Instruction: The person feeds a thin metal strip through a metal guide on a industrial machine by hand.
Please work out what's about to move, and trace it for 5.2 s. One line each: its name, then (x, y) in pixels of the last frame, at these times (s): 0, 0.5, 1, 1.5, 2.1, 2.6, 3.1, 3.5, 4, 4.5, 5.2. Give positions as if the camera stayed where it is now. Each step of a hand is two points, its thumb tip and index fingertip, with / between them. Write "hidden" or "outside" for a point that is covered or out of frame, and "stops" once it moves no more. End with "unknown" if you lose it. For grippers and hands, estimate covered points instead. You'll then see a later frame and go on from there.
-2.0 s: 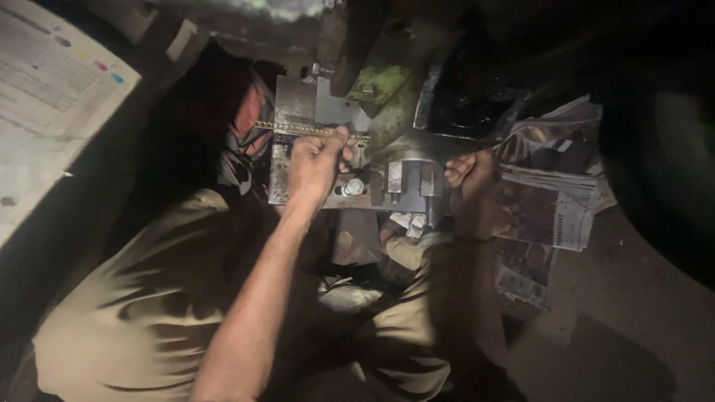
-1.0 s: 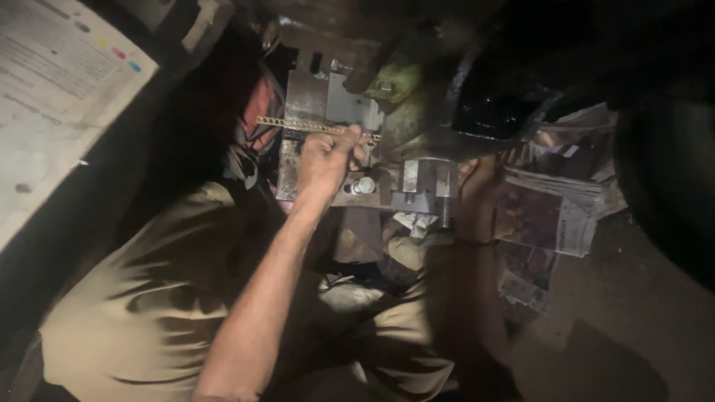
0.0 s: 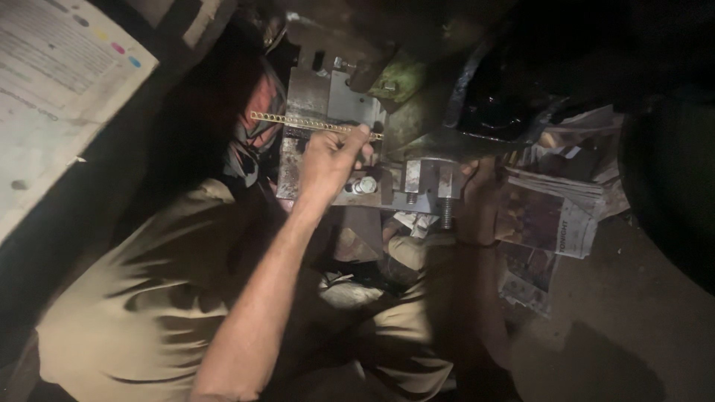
perforated brass strip: (316, 125) (318, 125) (312, 123) (311, 115) (313, 117) (309, 117) (310, 120) (304, 115) stops
left hand: (364, 130)/(366, 152) (366, 130)/(368, 154) (359, 124)/(366, 142) (362, 116)/(369, 137) (376, 126)/(377, 144) (368, 123)/(370, 143) (365, 122)/(370, 137) (373, 123)/(377, 138) (369, 123)/(372, 144) (370, 123)/(376, 136) (376, 126)/(378, 140)
right hand: (484, 154)/(482, 158) (484, 153)/(480, 165) (479, 149)/(474, 158) (477, 148)/(478, 159) (482, 145)/(467, 157) (482, 146)/(471, 159) (479, 148)/(469, 158) (476, 147)/(467, 158) (470, 150)/(464, 157) (473, 146)/(466, 152) (468, 152)/(463, 154)

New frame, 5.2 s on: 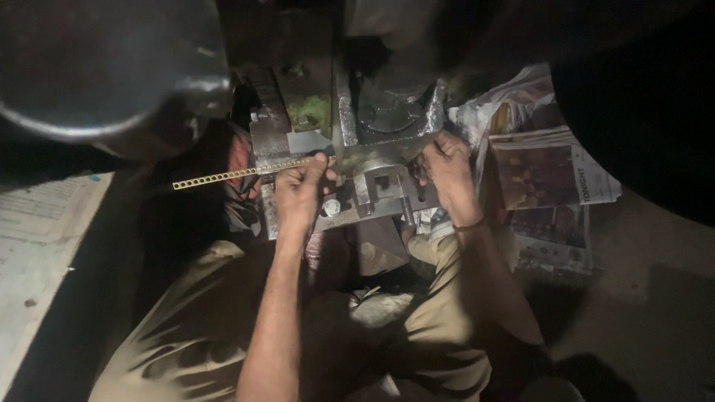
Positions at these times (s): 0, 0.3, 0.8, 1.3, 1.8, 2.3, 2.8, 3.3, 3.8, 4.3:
perforated brass strip: (255, 171) (252, 173) (248, 172) (246, 174) (242, 172) (238, 173) (241, 171) (235, 174) (232, 173) (227, 172)

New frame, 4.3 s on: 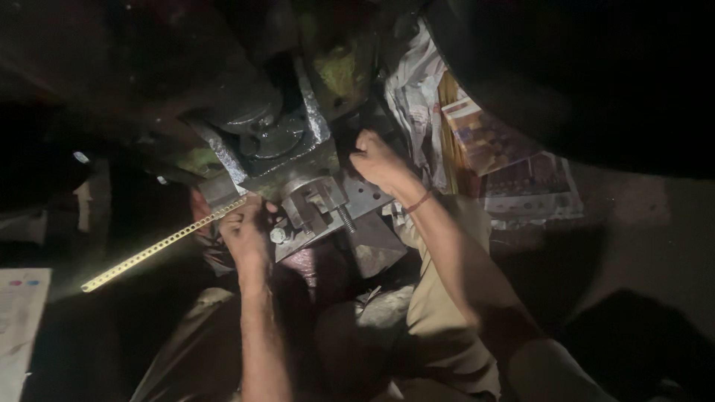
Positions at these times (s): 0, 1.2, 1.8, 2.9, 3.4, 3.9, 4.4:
perforated brass strip: (170, 240) (171, 236) (187, 232) (150, 254) (128, 266) (140, 253) (137, 257)
left hand: (256, 198)/(264, 200) (254, 196)/(257, 197) (254, 193)/(259, 195) (226, 202)/(246, 213) (207, 213)/(228, 219) (208, 212)/(229, 216) (203, 215)/(223, 215)
right hand: (354, 154)/(360, 152) (427, 141)/(427, 139) (457, 194)/(456, 188) (473, 200)/(464, 198) (422, 182)/(417, 173) (413, 131)/(402, 136) (417, 133)/(410, 132)

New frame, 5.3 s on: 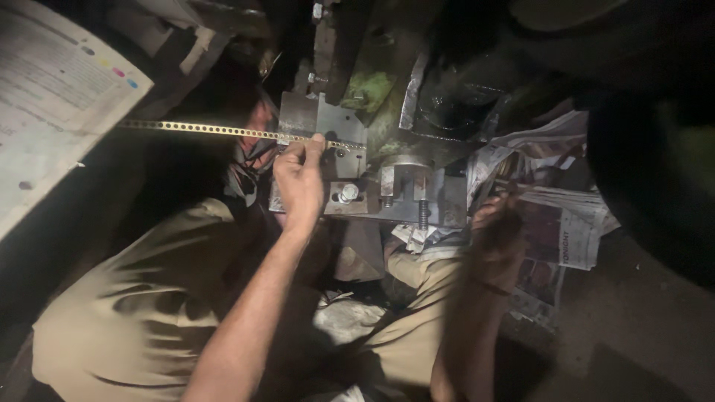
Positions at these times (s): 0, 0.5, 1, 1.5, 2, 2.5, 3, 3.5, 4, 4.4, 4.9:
perforated brass strip: (240, 132) (248, 130) (345, 188) outside hidden hidden hidden hidden hidden hidden hidden
plain brass strip: hidden hidden hidden hidden (476, 256) (543, 222) (532, 228) (525, 212) (514, 154) (511, 164) (514, 172)
left hand: (318, 137)/(320, 162) (292, 131)/(299, 148) (377, 202)/(385, 217) outside (356, 270)/(352, 271) (331, 195)/(330, 203) (327, 195)/(327, 207) (325, 198)/(322, 208) (338, 184)/(336, 197) (349, 135)/(349, 150) (350, 138)/(351, 145)
right hand: (519, 200)/(514, 193) (514, 197)/(511, 193) (494, 198)/(488, 195) (450, 209)/(449, 206) (446, 256)/(433, 248) (524, 201)/(505, 198) (511, 203)/(490, 197) (511, 194)/(490, 190) (505, 147)/(483, 154) (502, 157)/(481, 161) (501, 162)/(480, 164)

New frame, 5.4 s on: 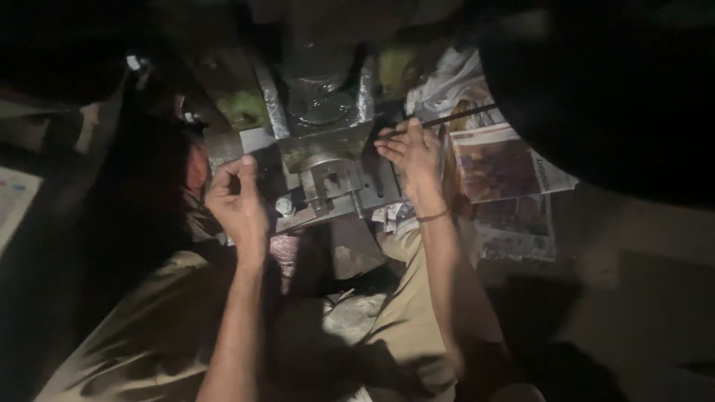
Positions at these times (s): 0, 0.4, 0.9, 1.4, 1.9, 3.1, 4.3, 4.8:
right hand: (416, 118)/(400, 128) (411, 120)/(396, 130) (411, 117)/(397, 126) (412, 117)/(397, 124) (418, 131)/(404, 124) (397, 131)/(395, 117) (405, 124)/(388, 121) (400, 119)/(380, 119)

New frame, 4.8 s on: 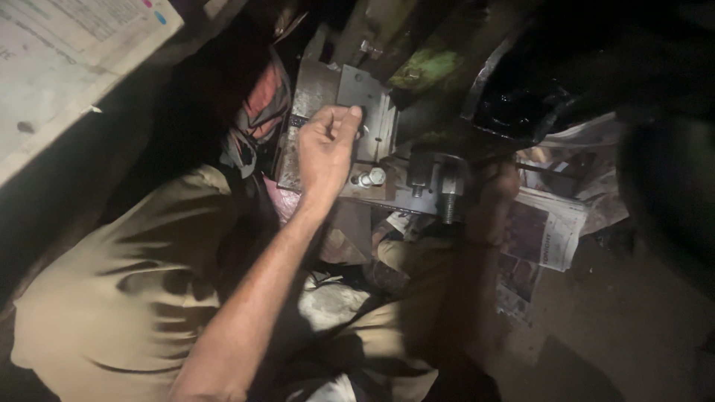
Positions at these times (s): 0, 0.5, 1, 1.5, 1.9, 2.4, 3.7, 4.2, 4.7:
left hand: (356, 112)/(357, 123) (354, 110)/(356, 123) (353, 111)/(356, 122) (384, 126)/(377, 139) (382, 126)/(376, 133) (379, 126)/(374, 131) (376, 122)/(366, 130) stops
right hand: (509, 153)/(488, 141) (495, 159)/(484, 150) (507, 154)/(491, 146) (512, 158)/(501, 156) (513, 160)/(502, 152) (519, 152)/(505, 157) (510, 153)/(497, 147) (518, 151)/(506, 154) (522, 154)/(504, 143)

